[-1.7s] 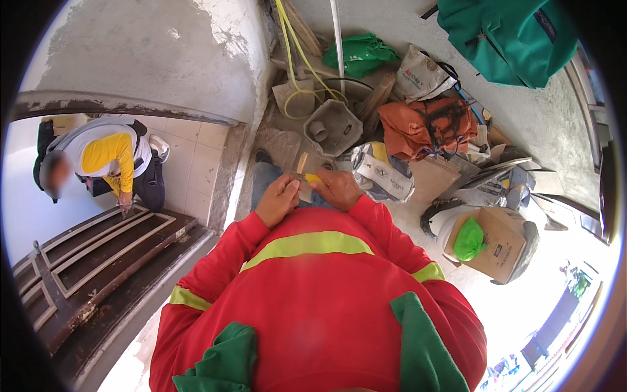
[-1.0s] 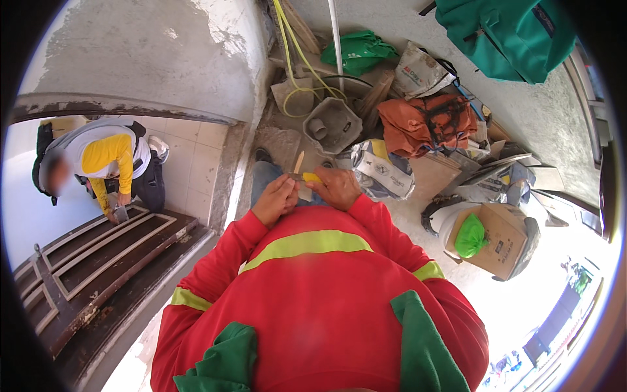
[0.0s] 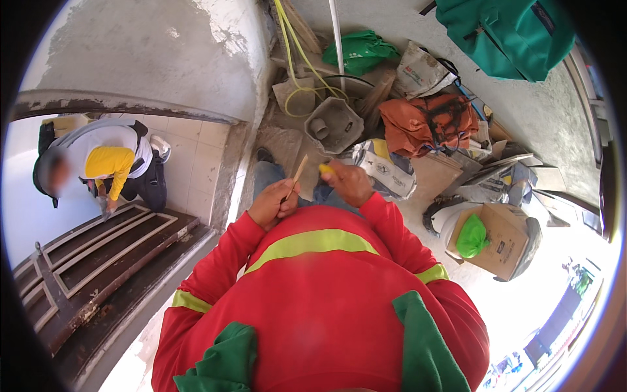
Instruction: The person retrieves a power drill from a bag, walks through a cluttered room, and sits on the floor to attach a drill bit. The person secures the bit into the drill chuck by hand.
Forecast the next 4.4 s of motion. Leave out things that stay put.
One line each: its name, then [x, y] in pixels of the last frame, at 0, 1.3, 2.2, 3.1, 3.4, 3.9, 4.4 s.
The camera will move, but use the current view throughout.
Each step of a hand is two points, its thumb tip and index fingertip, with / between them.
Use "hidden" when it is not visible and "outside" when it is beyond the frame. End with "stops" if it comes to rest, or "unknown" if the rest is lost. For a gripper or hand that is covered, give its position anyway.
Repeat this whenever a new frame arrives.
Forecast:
yellow utility knife: [325, 170] [316, 175] [325, 152] [374, 159] [309, 171] [339, 153] [311, 175]
right hand: [324, 176]/[332, 174] [314, 182]/[324, 175] [320, 159]/[321, 160] [356, 171]/[358, 165] [310, 177]/[319, 172] [333, 165]/[341, 163] [308, 181]/[318, 175]

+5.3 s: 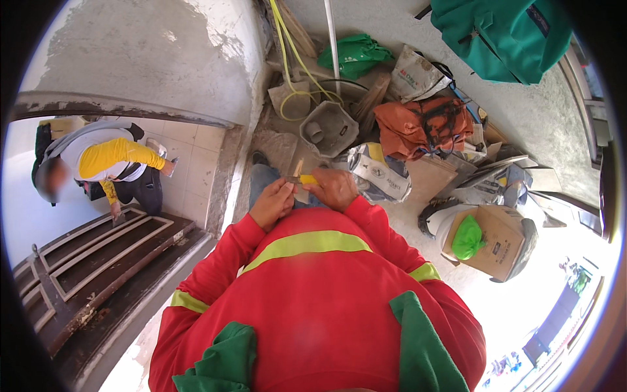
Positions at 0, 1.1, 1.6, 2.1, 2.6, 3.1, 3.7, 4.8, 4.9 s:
yellow utility knife: [308, 179] [332, 163] [335, 162] [322, 161] [338, 154] [309, 179] [311, 177] [326, 154] [326, 154]
right hand: [305, 188]/[316, 181] [329, 173]/[335, 169] [329, 170]/[334, 166] [319, 170]/[330, 167] [333, 162]/[340, 163] [308, 185]/[318, 179] [312, 183]/[321, 177] [317, 160]/[316, 160] [312, 161]/[311, 160]

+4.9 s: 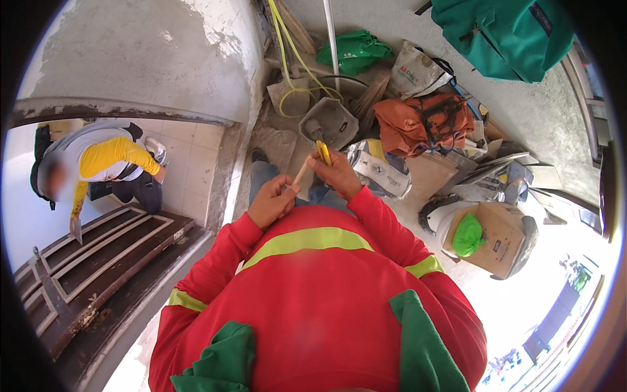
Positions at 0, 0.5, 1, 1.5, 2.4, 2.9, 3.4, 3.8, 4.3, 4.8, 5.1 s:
yellow utility knife: [324, 153] [310, 171] [311, 171] [316, 170] [318, 177] [329, 182] [318, 210] [295, 266] [320, 278] [365, 270] [373, 265]
small wooden stick: [302, 171] [298, 162] [299, 164] [298, 168] [305, 171] [312, 186] [304, 210] [282, 272] [282, 297] [316, 294] [323, 281]
left hand: [297, 185]/[298, 192] [290, 174]/[294, 183] [291, 177]/[294, 187] [292, 180]/[292, 187] [297, 186]/[301, 193] [307, 199]/[308, 207] [298, 222]/[301, 232] [283, 276]/[285, 280] [280, 305]/[279, 307] [309, 302]/[311, 302] [322, 289]/[323, 292]
right hand: [310, 161]/[309, 160] [310, 175]/[318, 173] [309, 178]/[320, 175] [319, 171]/[326, 170] [316, 182]/[323, 174] [333, 183]/[343, 180] [321, 209]/[328, 200] [299, 263]/[310, 255] [319, 277]/[327, 271] [363, 266]/[362, 266] [369, 270]/[368, 262]

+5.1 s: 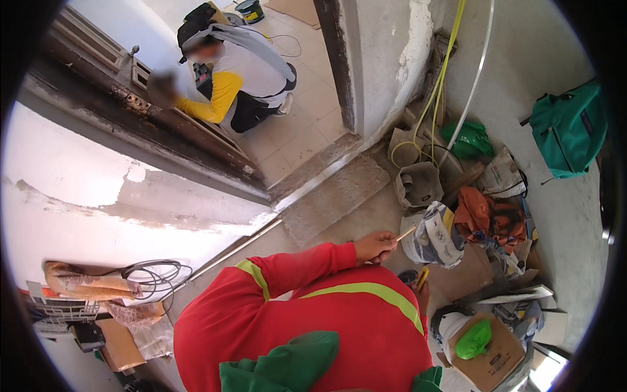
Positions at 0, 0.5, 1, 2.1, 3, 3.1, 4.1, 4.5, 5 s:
yellow utility knife: [423, 277] [475, 271] [480, 251] [442, 230] stops
small wooden stick: [405, 234] [451, 256] [463, 258] hidden hidden hidden hidden hidden hidden
left hand: [398, 242]/[395, 248] [444, 261]/[441, 263] [459, 255]/[452, 256] [403, 262]/[400, 251] [404, 264]/[400, 253] [407, 263]/[403, 252] [405, 246]/[405, 239] [401, 231]/[399, 225] [405, 228]/[403, 223]
right hand: [414, 284]/[415, 278] [458, 275]/[463, 268] [468, 262]/[473, 253] [439, 244]/[445, 239] [500, 235]/[507, 230] [504, 237]/[509, 231] [491, 205]/[494, 201] [489, 141]/[489, 143] [484, 147]/[484, 147]

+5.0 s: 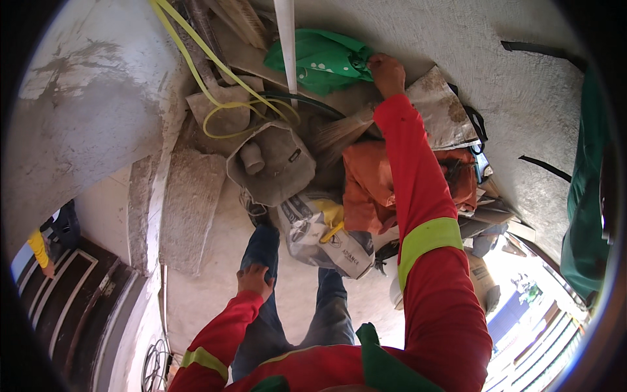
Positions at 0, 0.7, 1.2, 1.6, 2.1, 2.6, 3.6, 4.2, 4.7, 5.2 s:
green tote bag: [321, 61] [362, 67] [364, 77] [354, 75] [353, 68] [372, 74] [334, 76] [335, 73] [331, 79] [342, 78]
left hand: [272, 279]/[266, 268] [278, 281]/[272, 270] [358, 78]/[363, 63] [352, 81]/[354, 79] [355, 97]/[370, 79] [329, 97]/[335, 81] [295, 131]/[298, 129] [362, 102]/[367, 88] [322, 74]/[314, 75] [347, 89]/[339, 84]
right hand: [372, 61]/[372, 61] [420, 43]/[424, 38] [394, 95]/[395, 93] [376, 80]/[374, 73] [404, 66]/[397, 65] [438, 61]/[419, 59] [336, 74]/[343, 65] [341, 81]/[339, 79] [343, 77]/[343, 74] [348, 84]/[351, 75]

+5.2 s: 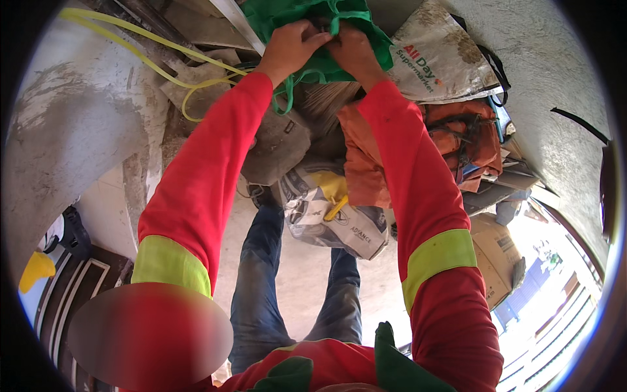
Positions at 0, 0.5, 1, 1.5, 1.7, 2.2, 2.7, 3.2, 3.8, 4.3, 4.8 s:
yellow utility knife: [336, 208] [336, 208] [336, 208] [336, 208] [336, 208] [336, 208] [336, 208] [334, 196] [323, 220] [237, 273] [315, 314]
green tote bag: [313, 27] [314, 31] [304, 30] [331, 27] [313, 24] stops
orange and black power drill: [447, 140] [447, 140] [447, 140] [447, 140] [447, 140] [448, 153] [453, 157] [455, 164] [457, 167] [514, 284] outside
left hand: [321, 38]/[312, 35] [339, 43]/[337, 24] [326, 29]/[319, 23] [340, 17]/[342, 5] [420, 98]/[419, 70] [339, 268]/[336, 260] [326, 238]/[319, 223] [339, 198]/[330, 188] [325, 227]/[321, 224] [247, 275]/[244, 276] [324, 315]/[328, 316]
right hand: [322, 34]/[324, 22] [369, 26]/[364, 26] [374, 63]/[363, 62] [399, 200]/[396, 193] [442, 201]/[438, 197] [416, 180]/[439, 164] [422, 184]/[436, 168] [426, 193]/[443, 166] [428, 192]/[440, 169] [513, 277]/[521, 250] outside

